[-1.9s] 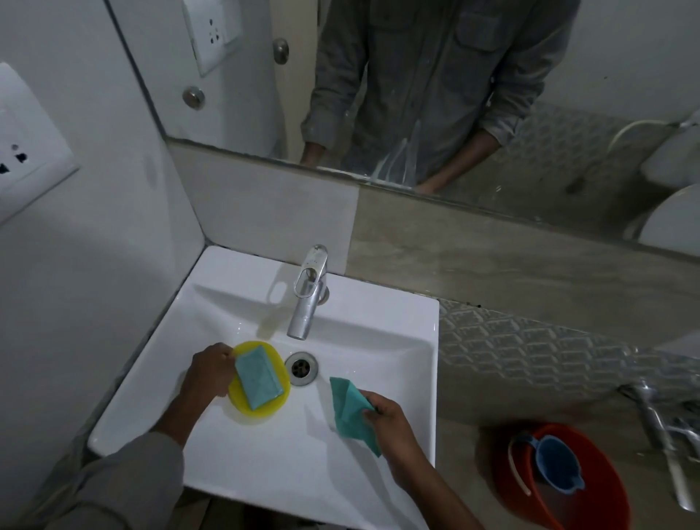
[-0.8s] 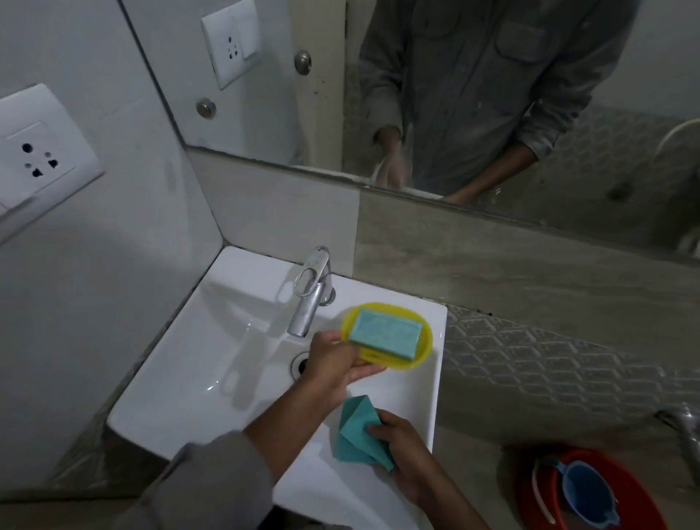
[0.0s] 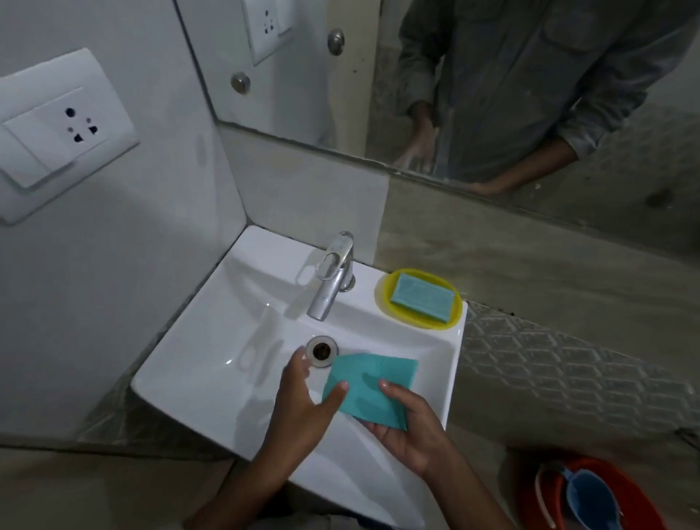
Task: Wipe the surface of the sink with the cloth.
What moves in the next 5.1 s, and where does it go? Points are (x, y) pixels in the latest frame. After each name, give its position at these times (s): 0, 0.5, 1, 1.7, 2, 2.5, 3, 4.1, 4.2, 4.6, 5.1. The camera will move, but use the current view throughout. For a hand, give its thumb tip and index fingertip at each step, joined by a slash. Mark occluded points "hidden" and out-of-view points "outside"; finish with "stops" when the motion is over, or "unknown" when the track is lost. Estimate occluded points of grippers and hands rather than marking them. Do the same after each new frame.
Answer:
teal cleaning cloth: (370, 388) (271, 351) (327, 337) (301, 338) (269, 328) (321, 256) (318, 258) (225, 285) (216, 298) (182, 372) (381, 450)
chrome faucet lever handle: (334, 257) (334, 257) (338, 254) (335, 244) (336, 239) (338, 238) (334, 241) (335, 256) stops
left hand: (347, 382)/(316, 349) (262, 340)/(273, 336) (315, 320)/(331, 320) (305, 316)/(303, 322) (268, 308)/(270, 315) (324, 285)/(330, 266) (314, 306)/(317, 276) (229, 309)/(226, 277) (222, 323)/(220, 290) (207, 394)/(203, 367) (402, 487)/(392, 452)
right hand: (370, 384)/(353, 370) (334, 279)/(359, 260) (343, 266)/(310, 255) (331, 262)/(315, 233) (329, 258)/(322, 226) (328, 251)/(324, 228) (327, 252)/(321, 229) (317, 262)/(327, 237) (301, 295)/(302, 268) (283, 382)/(273, 370) (433, 399)/(427, 395)

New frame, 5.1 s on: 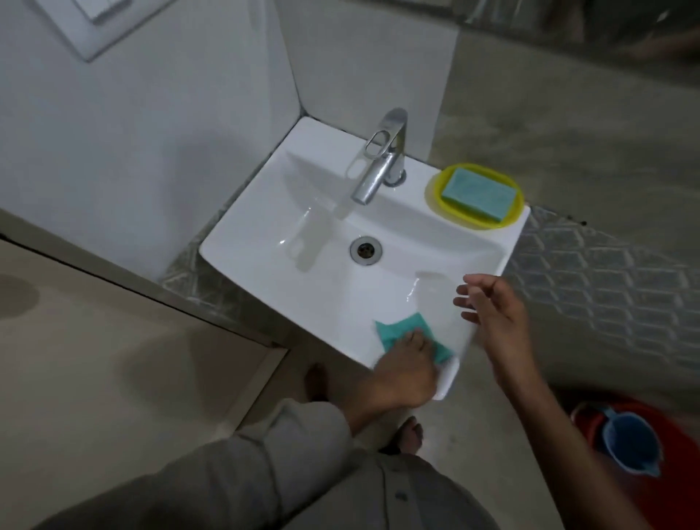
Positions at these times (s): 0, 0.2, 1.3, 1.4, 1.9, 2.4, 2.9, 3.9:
teal cleaning cloth: (411, 337) (356, 326) (421, 300) (403, 319) (364, 343) (448, 303) (346, 327) (367, 259)
left hand: (427, 368)/(423, 341) (363, 347)/(361, 339) (440, 292)/(445, 307) (417, 297)/(421, 311) (323, 260)/(327, 248) (318, 265)/(323, 254) (264, 234)/(270, 225) (261, 227)/(262, 232)
right hand: (470, 290)/(464, 282) (452, 299)/(442, 297) (430, 310)/(436, 275) (406, 306)/(427, 266) (379, 361)/(357, 345) (461, 312)/(464, 294) (347, 334)/(362, 329) (376, 254)/(375, 242)

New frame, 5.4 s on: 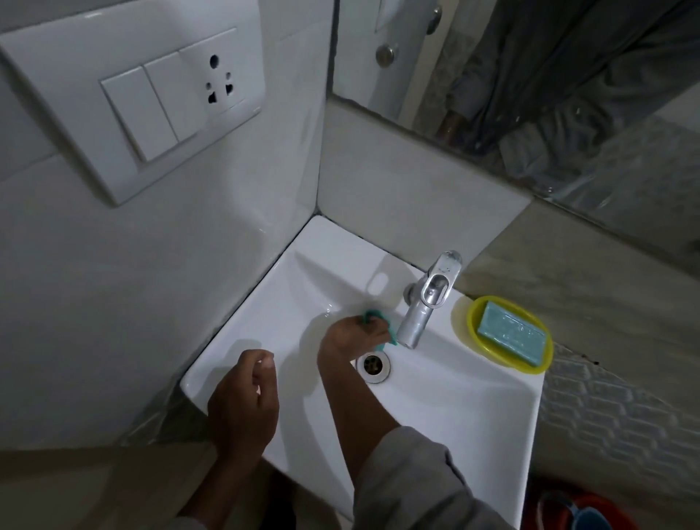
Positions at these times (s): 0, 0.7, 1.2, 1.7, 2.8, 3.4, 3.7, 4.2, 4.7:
teal cleaning cloth: (380, 325) (292, 259) (361, 311) (401, 393) (365, 358) (340, 356) (362, 341) (307, 337) (237, 333)
left hand: (263, 358)/(271, 357) (243, 358)/(260, 354) (245, 359)/(260, 353) (250, 360)/(262, 354) (249, 355)/(257, 357) (245, 356)/(254, 359) (241, 358)/(248, 353) (225, 363)/(222, 353) (218, 366)/(216, 356)
right hand: (362, 320)/(372, 319) (288, 274)/(285, 267) (357, 323)/(364, 312) (456, 381)/(457, 377) (379, 351)/(374, 346) (353, 357)/(344, 350) (365, 342)/(367, 332) (216, 382)/(209, 387) (239, 343)/(238, 340)

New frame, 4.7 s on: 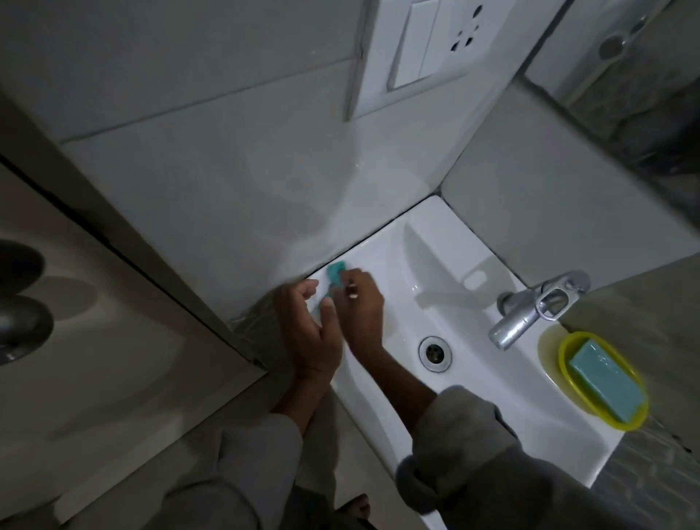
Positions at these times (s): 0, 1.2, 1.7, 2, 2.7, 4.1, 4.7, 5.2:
teal cleaning cloth: (337, 274) (304, 313) (371, 456) outside (522, 455) hidden hidden (462, 378)
left hand: (324, 294)/(320, 286) (276, 298)/(291, 281) (354, 315)/(370, 301) (430, 371)/(439, 364) (458, 404)/(459, 400) (442, 347)/(457, 335) (457, 344)/(473, 334) (480, 349)/(469, 347)
right hand: (336, 284)/(336, 281) (302, 306)/(299, 298) (382, 466)/(361, 462) outside (534, 443)/(528, 442) (542, 322)/(553, 370) (528, 322)/(540, 364) (483, 371)/(455, 360)

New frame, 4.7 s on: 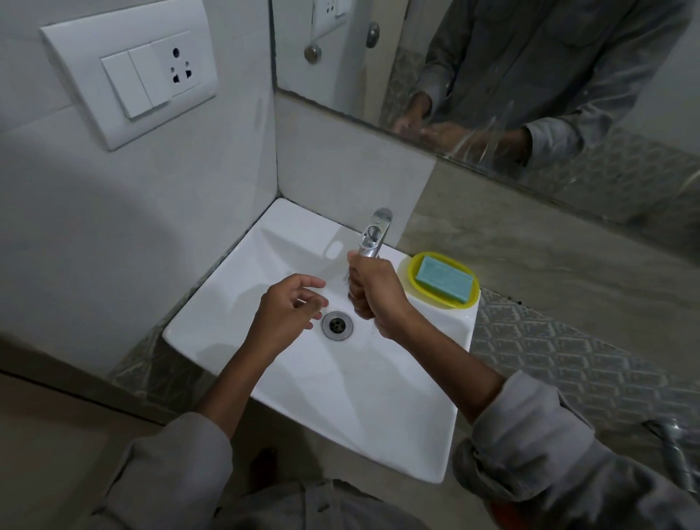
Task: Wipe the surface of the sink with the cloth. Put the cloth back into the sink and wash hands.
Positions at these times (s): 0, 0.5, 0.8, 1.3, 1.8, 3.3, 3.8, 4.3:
teal cleaning cloth: hidden (335, 323) (325, 316) (303, 296) (284, 300) (307, 232) stops
left hand: (317, 297)/(324, 284) (327, 291)/(327, 296) (316, 315)/(316, 289) (292, 289)/(298, 271) (264, 287)/(289, 265) (338, 290)/(346, 293) unknown
right hand: (348, 255)/(361, 278) (338, 306)/(324, 312) (333, 322)/(339, 308) (314, 306)/(319, 298) (318, 313)/(308, 316) unknown

